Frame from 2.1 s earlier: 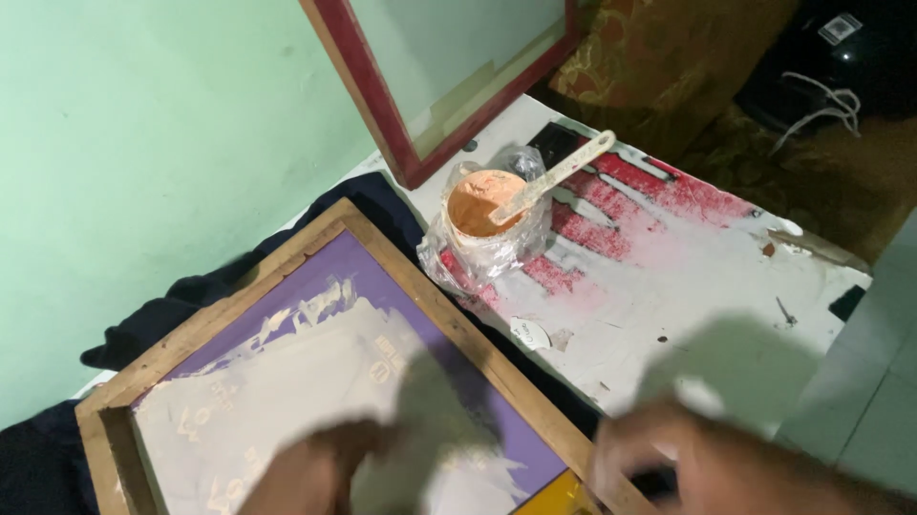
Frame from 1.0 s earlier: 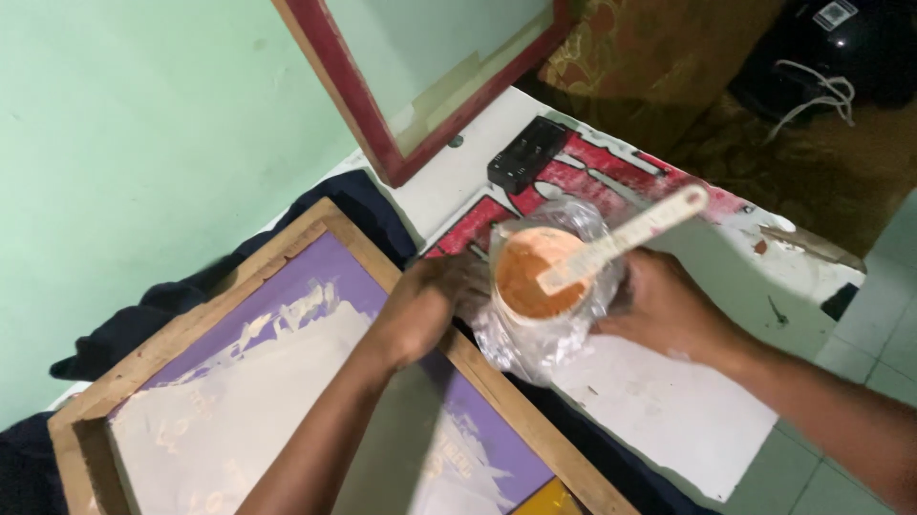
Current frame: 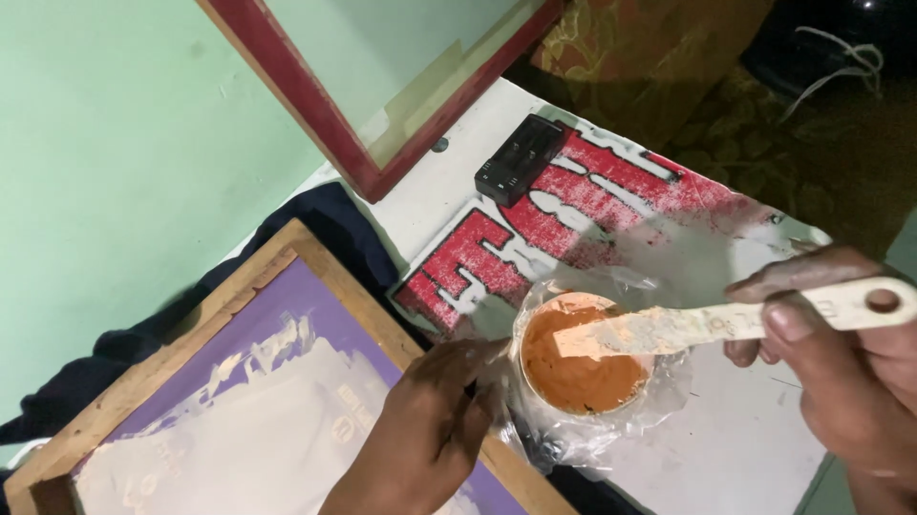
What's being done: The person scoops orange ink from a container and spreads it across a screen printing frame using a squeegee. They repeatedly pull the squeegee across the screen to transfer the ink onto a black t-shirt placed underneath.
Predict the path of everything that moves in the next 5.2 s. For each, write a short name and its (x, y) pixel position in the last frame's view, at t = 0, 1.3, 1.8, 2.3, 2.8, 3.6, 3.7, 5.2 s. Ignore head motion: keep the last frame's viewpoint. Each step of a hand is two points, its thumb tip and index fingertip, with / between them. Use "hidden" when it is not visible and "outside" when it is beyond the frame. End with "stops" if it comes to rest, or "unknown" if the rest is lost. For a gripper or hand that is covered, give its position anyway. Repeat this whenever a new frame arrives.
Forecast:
white plastic spatula: (734, 322) (724, 375) (691, 356) (685, 360) (697, 340) (750, 305) (757, 300) (353, 498)
left hand: (485, 395)/(513, 343) (497, 397)/(514, 349) (503, 399)/(516, 359) (507, 402)/(518, 361) (515, 404)/(519, 366) (490, 420)/(498, 349) (482, 427)/(486, 350) outside
right hand: (774, 310)/(748, 290) (715, 401)/(707, 347) (690, 376)/(694, 334) (690, 379)/(690, 342) (724, 337)/(703, 323) (900, 297)/(852, 334) outside/(883, 297) outside

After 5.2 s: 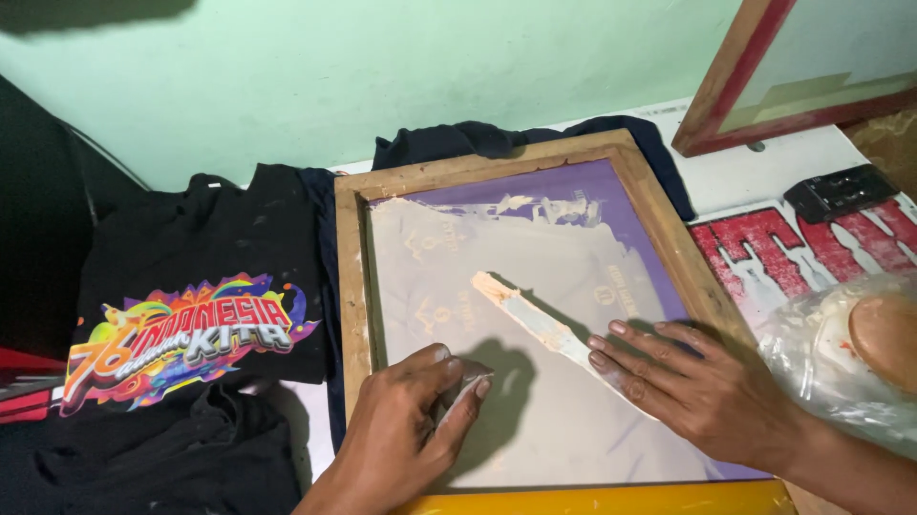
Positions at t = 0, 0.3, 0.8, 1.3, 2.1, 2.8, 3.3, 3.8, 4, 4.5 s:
orange ink tub wrapped in clear plastic: (874, 343) (874, 343) (874, 343) (874, 343) (874, 343) (874, 343) (874, 343) (904, 371) (865, 375) (813, 235)
white plastic spatula: (570, 343) (568, 340) (567, 351) (571, 358) (703, 369) (846, 355) outside (875, 170) stops
left hand: (483, 386)/(470, 402) (472, 387)/(472, 396) (477, 387)/(467, 404) (481, 390)/(486, 389) (485, 393)/(488, 391) (469, 423)/(479, 410) (815, 407)/(806, 306) (820, 423)/(810, 328) (808, 404)/(793, 335) (741, 269)/(728, 229)
right hand: (643, 387)/(597, 356) (640, 377)/(591, 353) (654, 400)/(596, 370) (664, 416)/(608, 385) (780, 414)/(738, 352) unknown

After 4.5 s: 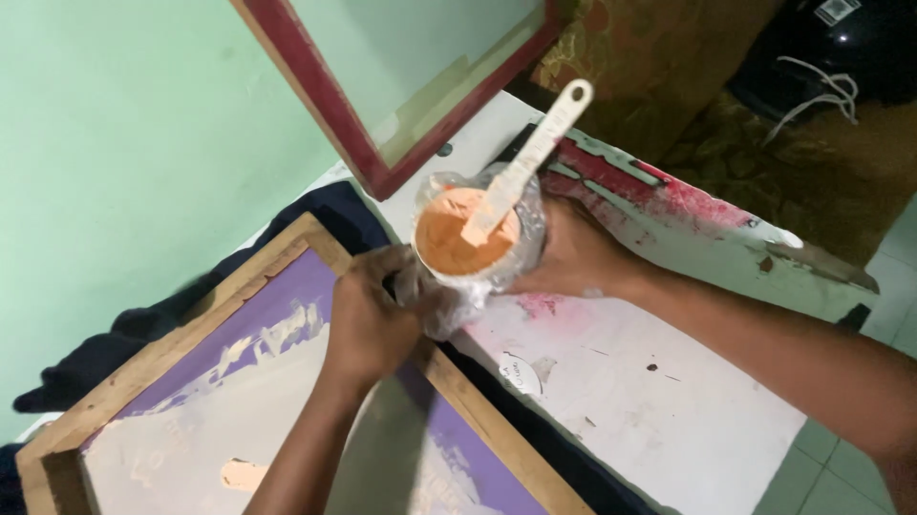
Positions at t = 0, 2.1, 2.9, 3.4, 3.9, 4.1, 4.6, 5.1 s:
orange ink tub wrapped in clear plastic: (467, 248) (452, 225) stops
wooden squeegee with yellow blade: hidden outside (300, 315) (278, 308) (274, 314) (279, 316) (286, 330) (329, 369)
left hand: (443, 300)/(422, 265) outside (82, 509)/(61, 482) (86, 463)/(71, 426) (110, 457)/(86, 427) (114, 458)/(92, 428) (118, 495)/(103, 463) outside
right hand: (490, 297)/(488, 233) outside (295, 395)/(281, 365) (269, 378)/(251, 344) (268, 386)/(278, 356) (276, 385)/(284, 353) (302, 393)/(297, 363) (350, 451)/(343, 420)

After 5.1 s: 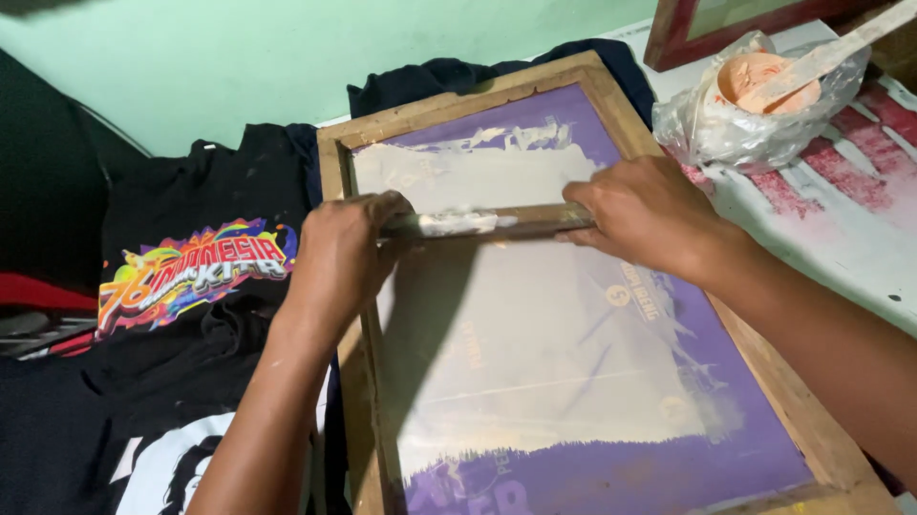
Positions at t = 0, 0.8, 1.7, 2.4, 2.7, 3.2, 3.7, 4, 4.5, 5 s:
wooden squeegee with yellow blade: (487, 223) (546, 410) (486, 157) (470, 177) (486, 219) (521, 335) (560, 445) (570, 401) (481, 162) (475, 195)
left hand: (400, 249)/(407, 217) (442, 431)/(450, 407) (378, 166)/(402, 147) (396, 197)/(398, 167) (400, 238)/(406, 215) (415, 362)/(425, 335) (452, 446)/(460, 447) (433, 395)/(450, 380) (388, 171)/(406, 145) (399, 209)/(404, 181)
right hand: (579, 241)/(582, 217) (709, 443)/(667, 388) (558, 179)/(566, 163) (549, 195)/(568, 173) (574, 235)/(580, 207) (654, 361)/(631, 320) (688, 509)/(705, 438) (701, 420)/(690, 377) (556, 191)/(573, 159) (561, 215)/(582, 196)

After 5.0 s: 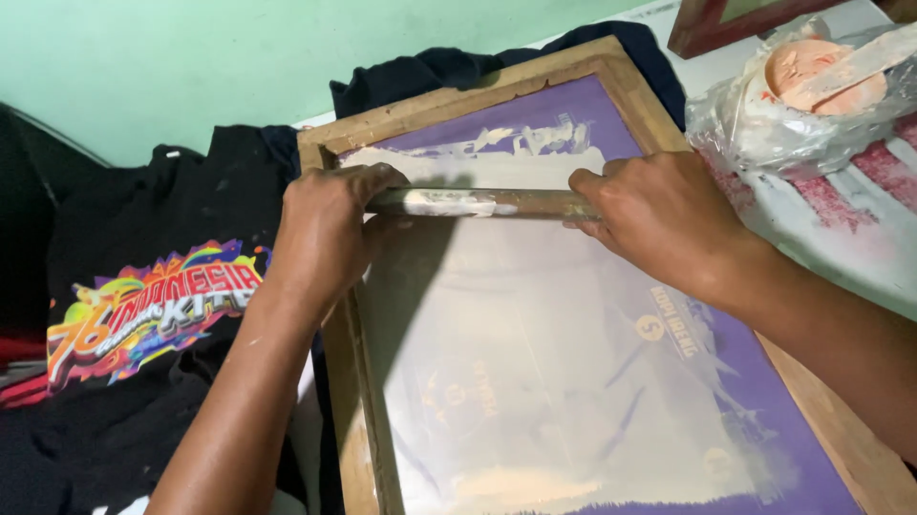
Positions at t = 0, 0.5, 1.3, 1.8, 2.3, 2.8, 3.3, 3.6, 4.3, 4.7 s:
wooden squeegee with yellow blade: (484, 205) (517, 299) (600, 503) (592, 380) (488, 178) (484, 219) (516, 313) (548, 391) outside (625, 513)
left hand: (398, 222)/(403, 191) (393, 327)/(421, 292) outside (427, 406)/(443, 401) (392, 192)/(402, 162) (394, 235)/(402, 204) (388, 353)/(414, 303) (419, 437)/(432, 404) outside outside/(462, 511)
right hand: (581, 225)/(605, 205) (645, 323)/(633, 281) outside/(751, 493) (712, 409)/(707, 363) (575, 211)/(608, 182) (592, 242)/(595, 221) (643, 337)/(632, 308) (699, 396)/(684, 395) outside/(756, 504) outside/(732, 469)

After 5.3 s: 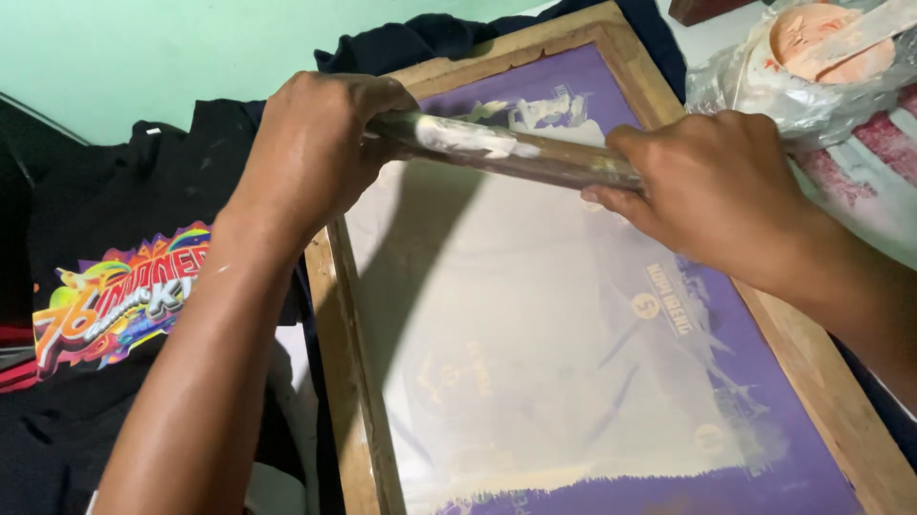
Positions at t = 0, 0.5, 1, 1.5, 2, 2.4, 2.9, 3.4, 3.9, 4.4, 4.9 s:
wooden squeegee with yellow blade: (504, 152) (479, 174) (500, 263) (554, 382) (584, 471) (602, 349) (600, 234) (609, 228) (620, 215) (621, 215) (631, 206)
left hand: (384, 150)/(407, 121) (393, 188)/(396, 151) (388, 294)/(406, 253) (421, 426)/(432, 394) (439, 482)/(457, 480) (431, 418)/(426, 348) (554, 511)/(579, 480) (555, 499)/(592, 460) outside/(539, 432) outside/(514, 442) outside/(520, 418)
right hand: (597, 197)/(624, 160) (582, 217)/(597, 188) (643, 280)/(625, 276) (693, 388)/(691, 394) (756, 489)/(735, 454) (718, 411)/(727, 335) (692, 290)/(679, 253) (713, 280)/(731, 286) (714, 274)/(708, 252) (719, 269)/(702, 251) (724, 264)/(707, 233)

